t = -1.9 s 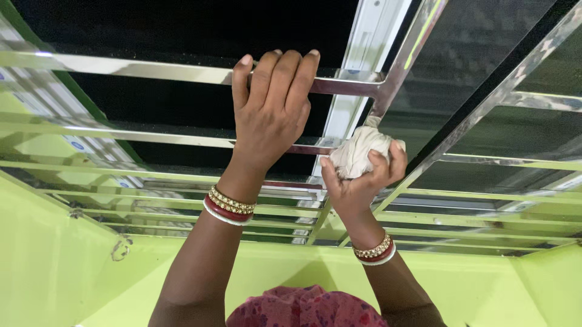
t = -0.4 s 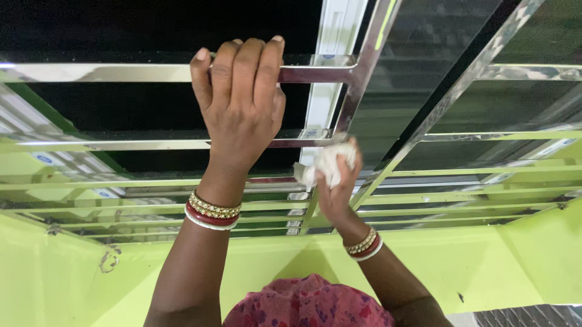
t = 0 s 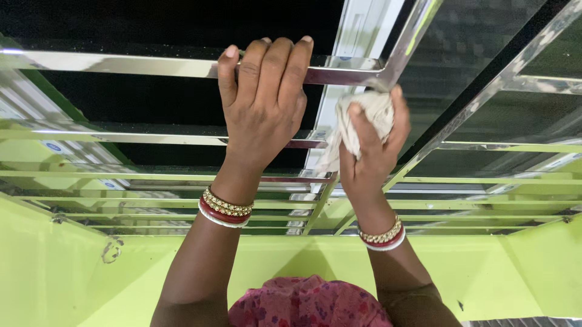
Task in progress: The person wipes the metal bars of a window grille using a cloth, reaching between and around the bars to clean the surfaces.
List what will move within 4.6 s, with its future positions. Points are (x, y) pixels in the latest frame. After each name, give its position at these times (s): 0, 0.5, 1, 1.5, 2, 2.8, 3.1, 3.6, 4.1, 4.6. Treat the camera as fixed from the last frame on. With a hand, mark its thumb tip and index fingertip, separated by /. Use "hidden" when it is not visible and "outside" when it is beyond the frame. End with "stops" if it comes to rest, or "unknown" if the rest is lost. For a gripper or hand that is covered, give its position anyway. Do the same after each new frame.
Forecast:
white cleaning cloth: (364, 121) (370, 110) (360, 135) (351, 160) (344, 168) (335, 184) (336, 186) (323, 203) (330, 195) (326, 199)
left hand: (282, 80)/(298, 42) (282, 78)/(300, 40) (286, 85)/(303, 46) (288, 83)/(305, 45) (285, 85)/(304, 46) (285, 83)/(305, 43) (284, 82)/(308, 43) (280, 82)/(304, 44) (287, 83)/(310, 43) (285, 82)/(305, 41)
right hand: (347, 126)/(359, 104) (349, 120)/(355, 95) (343, 138)/(347, 117) (335, 161)/(343, 145) (333, 171)/(336, 162) (326, 190)/(325, 179) (325, 194)/(327, 181) (314, 208)/(312, 204) (320, 202)/(317, 192) (318, 208)/(316, 196)

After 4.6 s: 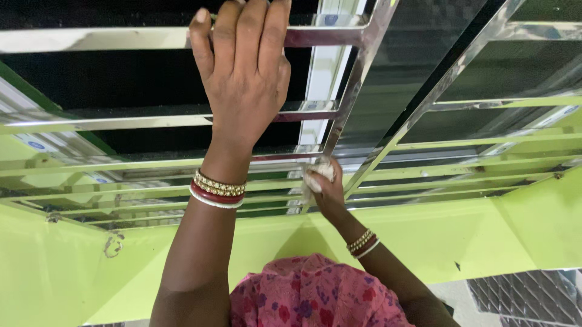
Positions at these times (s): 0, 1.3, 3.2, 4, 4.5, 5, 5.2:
white cleaning cloth: (318, 174) (311, 195) (309, 195) (302, 201) (325, 165) (307, 194) (321, 174)
left hand: (260, 44)/outside (266, 47)/outside (260, 45)/(256, 40) (256, 44)/(255, 23) (258, 47)/(256, 4) (261, 46)/outside (261, 48)/outside
right hand: (311, 184)/(307, 172) (311, 203)/(304, 191) (312, 203)/(303, 191) (308, 212)/(300, 197) (312, 177)/(328, 159) (307, 190)/(318, 171) (312, 176)/(324, 154)

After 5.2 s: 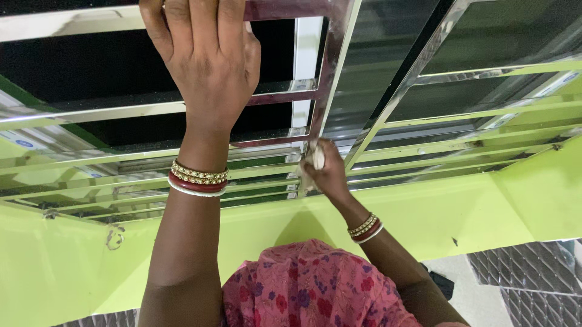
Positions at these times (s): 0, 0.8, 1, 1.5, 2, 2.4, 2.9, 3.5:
white cleaning cloth: (313, 161) (315, 146) (311, 145) (311, 145) (310, 163) (320, 134) (323, 123) (329, 101)
left hand: (237, 28)/outside (233, 31)/outside (226, 32)/outside (223, 28)/outside (231, 32)/outside (231, 32)/outside (227, 31)/outside (227, 29)/outside
right hand: (303, 163)/(315, 140) (308, 144)/(322, 122) (304, 143)/(321, 119) (306, 143)/(318, 124) (303, 157)/(315, 139) (316, 130)/(338, 107) (318, 115)/(338, 95) (337, 95)/(355, 65)

